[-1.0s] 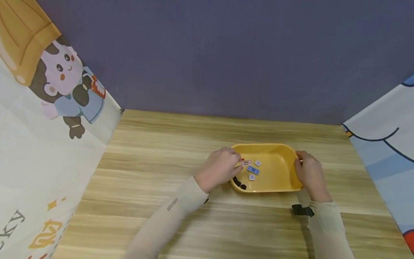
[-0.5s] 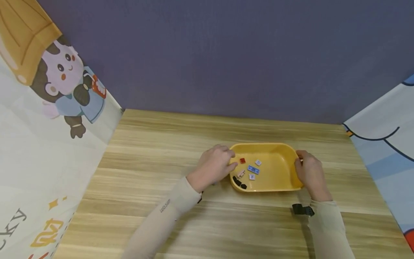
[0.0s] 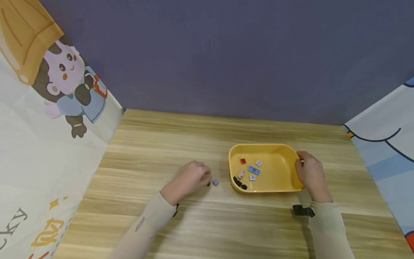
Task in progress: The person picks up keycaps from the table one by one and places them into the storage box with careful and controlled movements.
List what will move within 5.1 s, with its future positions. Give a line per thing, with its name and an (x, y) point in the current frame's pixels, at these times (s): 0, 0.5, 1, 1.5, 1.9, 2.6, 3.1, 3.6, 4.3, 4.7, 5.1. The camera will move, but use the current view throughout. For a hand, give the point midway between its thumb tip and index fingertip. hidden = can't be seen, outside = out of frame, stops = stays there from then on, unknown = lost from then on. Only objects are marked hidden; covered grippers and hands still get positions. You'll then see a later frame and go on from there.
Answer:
black keycap: (209, 183) (207, 182) (208, 180) (228, 163) (249, 157) (248, 162) stops
left hand: (212, 178) (209, 185) (210, 183) (230, 164) (251, 159) (239, 158) (221, 175) (216, 183) (218, 184) (217, 185) (218, 178)

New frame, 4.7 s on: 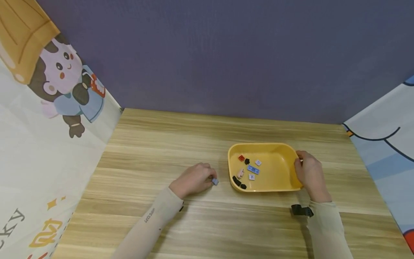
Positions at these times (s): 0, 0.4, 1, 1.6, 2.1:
light purple keycap: (215, 181) (216, 175) (239, 163) (270, 169) (272, 175)
left hand: (216, 184) (217, 178) (240, 166) (273, 168) (268, 166)

